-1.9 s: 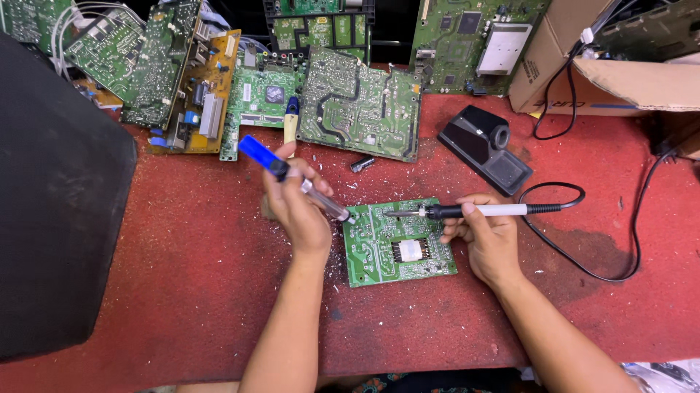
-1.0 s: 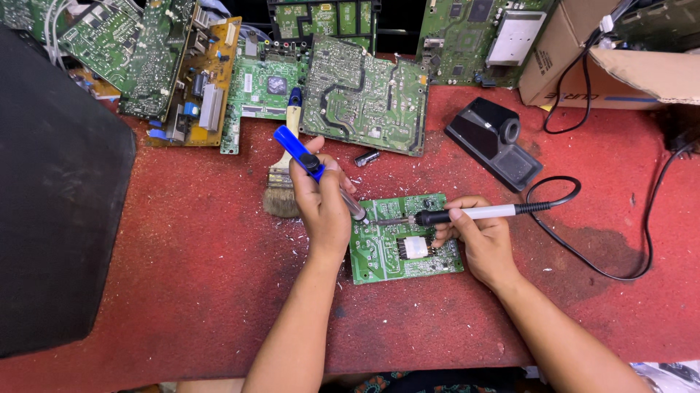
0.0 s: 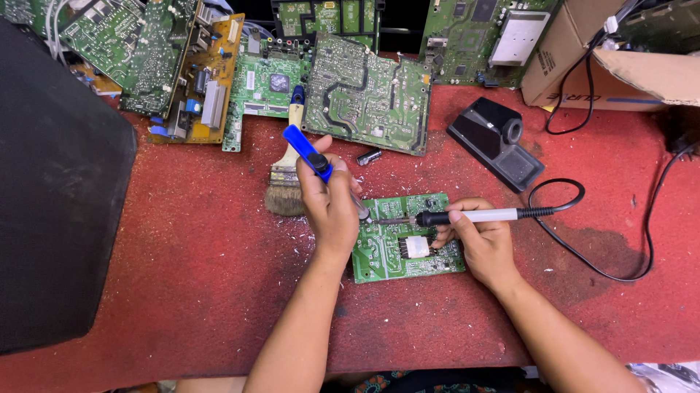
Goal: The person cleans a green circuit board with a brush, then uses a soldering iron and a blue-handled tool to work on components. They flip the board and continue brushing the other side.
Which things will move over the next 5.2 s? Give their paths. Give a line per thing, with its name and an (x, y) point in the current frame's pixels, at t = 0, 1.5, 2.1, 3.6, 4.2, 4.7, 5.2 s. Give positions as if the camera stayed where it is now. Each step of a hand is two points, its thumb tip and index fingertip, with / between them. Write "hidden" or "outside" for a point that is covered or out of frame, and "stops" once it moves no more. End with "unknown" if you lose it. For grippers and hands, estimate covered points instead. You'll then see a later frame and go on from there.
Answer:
blue and silver desoldering pump: (326, 172) (291, 191) (293, 173) (332, 173) (359, 180) (349, 177) (374, 191)
black and white soldering iron: (460, 216) (495, 202) (494, 200) (513, 200) stops
left hand: (340, 166)/(331, 142) (280, 176)/(313, 198) (283, 160)/(275, 131) (347, 166)/(325, 132) (382, 180)/(360, 139) (369, 176)/(348, 140) (393, 191)/(376, 155)
right hand: (453, 212)/(448, 208) (494, 194)/(485, 194) (491, 193)/(480, 193) (503, 194)/(500, 194) stops

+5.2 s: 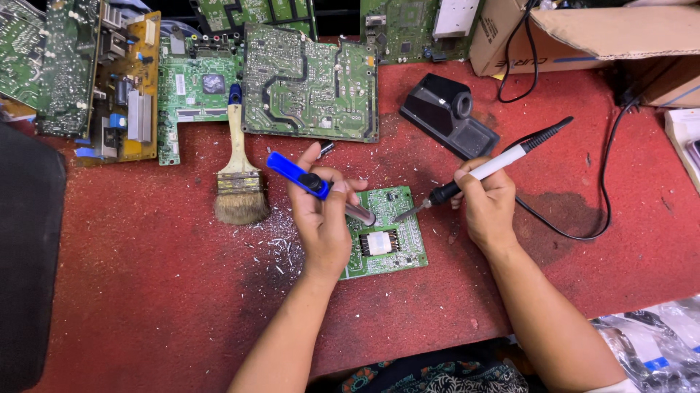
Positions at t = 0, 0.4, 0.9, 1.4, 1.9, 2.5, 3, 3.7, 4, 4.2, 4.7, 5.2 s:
blue and silver desoldering pump: (322, 189) (324, 192) (332, 195) (342, 196) (413, 192) (245, 193) (247, 180) (302, 175) (309, 176) (305, 175) (303, 175) (309, 177)
black and white soldering iron: (469, 178) (469, 179) (468, 188) (468, 188) (515, 167) (492, 171) (477, 171) (455, 179) (449, 180) stops
left hand: (340, 186)/(319, 150) (342, 188)/(318, 154) (349, 191)/(324, 157) (359, 192)/(335, 158) (426, 194)/(416, 147) (239, 182)/(287, 207) (243, 165)/(214, 133) (320, 169)/(299, 138) (327, 170)/(306, 139) (323, 169)/(301, 138) (321, 169)/(299, 138) (328, 171)/(306, 139)
right hand: (459, 172)/(460, 175) (459, 175)/(459, 177) (457, 181)/(459, 182) (457, 181)/(459, 182) (507, 156)/(507, 160) (486, 162)/(485, 165) (469, 163)/(468, 164) (444, 174)/(443, 176) (439, 175)/(439, 177) (438, 174)/(437, 176) (435, 176)/(434, 177) (435, 181)/(435, 182)

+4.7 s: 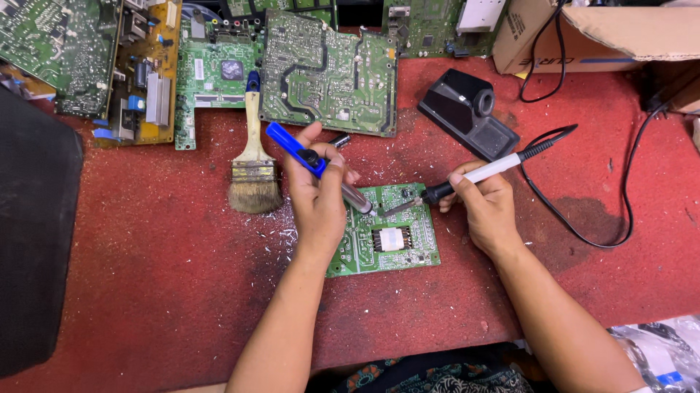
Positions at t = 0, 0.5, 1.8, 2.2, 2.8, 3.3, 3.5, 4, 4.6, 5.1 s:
blue and silver desoldering pump: (319, 167) (326, 170) (332, 171) (392, 203) (281, 184) (271, 168) (283, 167) (295, 153) (296, 157) (290, 175)
black and white soldering iron: (463, 180) (463, 182) (466, 185) (503, 170) (488, 174) (486, 174) (486, 174) (471, 180) (450, 193) (452, 191)
left hand: (338, 162)/(318, 129) (346, 165)/(325, 130) (351, 169)/(333, 133) (405, 205)/(397, 163) (289, 177)/(321, 191) (281, 163)/(248, 119) (298, 161)/(264, 129) (306, 145)/(285, 112) (289, 147)/(294, 120) (269, 152)/(312, 171)
right hand: (453, 174)/(451, 176) (452, 179)/(451, 181) (455, 182)/(455, 181) (497, 162)/(494, 164) (481, 166)/(479, 166) (478, 166)/(476, 167) (480, 166)/(477, 168) (461, 176)/(459, 175) (440, 193)/(436, 188) (445, 189)/(437, 185)

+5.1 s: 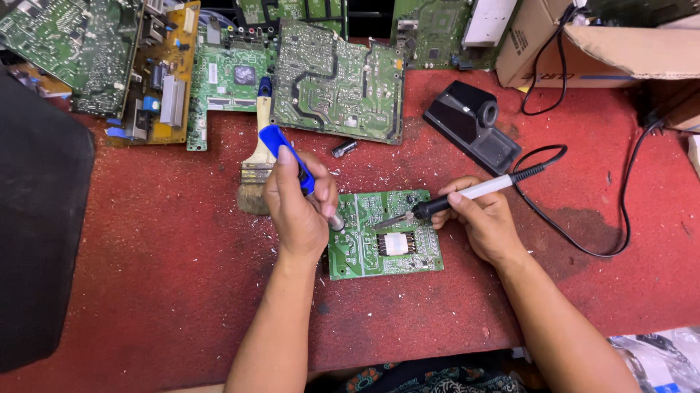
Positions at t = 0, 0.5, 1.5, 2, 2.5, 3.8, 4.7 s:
blue and silver desoldering pump: (301, 177) (306, 166) (206, 168) (274, 156) (305, 157) (374, 166) (437, 191)
black and white soldering iron: (455, 198) (477, 184) (407, 268) (476, 180) (477, 181) (537, 140) (529, 127)
small green circuit board with white transformer: (384, 234) (384, 234) (381, 233) (381, 213) stops
left hand: (281, 154)/(322, 174) (321, 157)/(322, 142) (215, 155)/(196, 138) (295, 152)/(268, 124) (322, 156)/(304, 131) (388, 180)/(376, 137) (422, 205)/(447, 184)
right hand: (449, 196)/(441, 192) (470, 177)/(461, 179) (394, 276)/(386, 265) (473, 176)/(456, 164) (470, 173)/(456, 170) (533, 132)/(526, 130) (452, 199)/(451, 180)

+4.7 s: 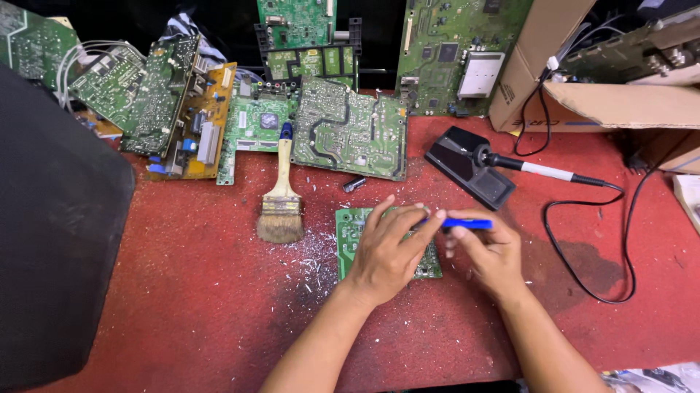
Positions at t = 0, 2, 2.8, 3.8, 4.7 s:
blue and silver desoldering pump: (440, 223) (342, 160) (376, 184) stops
large light-green circuit board: (459, 56) hidden (395, 259) (385, 256) (384, 256)
paintbrush with blue-tipped cream handle: (283, 183) (283, 183) (283, 183) (241, 186) (472, 170)
left hand: (426, 234)/(447, 215) (335, 178)/(335, 174) (320, 263)/(304, 236) (322, 261)/(310, 233) (310, 265)/(301, 237)

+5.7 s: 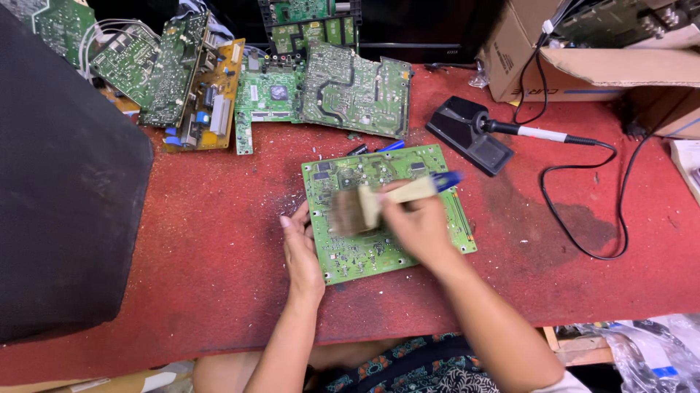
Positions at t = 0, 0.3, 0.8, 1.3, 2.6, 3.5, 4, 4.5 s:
paintbrush with blue-tipped cream handle: (394, 196) (536, 186) (404, 221) (420, 225) (482, 216) (480, 214) (475, 215) (463, 188)
left hand: (285, 218)/(310, 201) (286, 220)/(310, 201) (274, 223)/(310, 201) (277, 214)/(308, 196) (391, 235)/(382, 234) (389, 230)/(352, 197) (388, 229)/(342, 192) (380, 271)/(315, 219)
right hand: (388, 202)/(384, 193) (523, 182)/(519, 180) (397, 229)/(393, 218) (416, 223)/(413, 215) (482, 210)/(485, 205) (475, 210)/(477, 202) (469, 212)/(473, 204) (448, 187)/(457, 180)

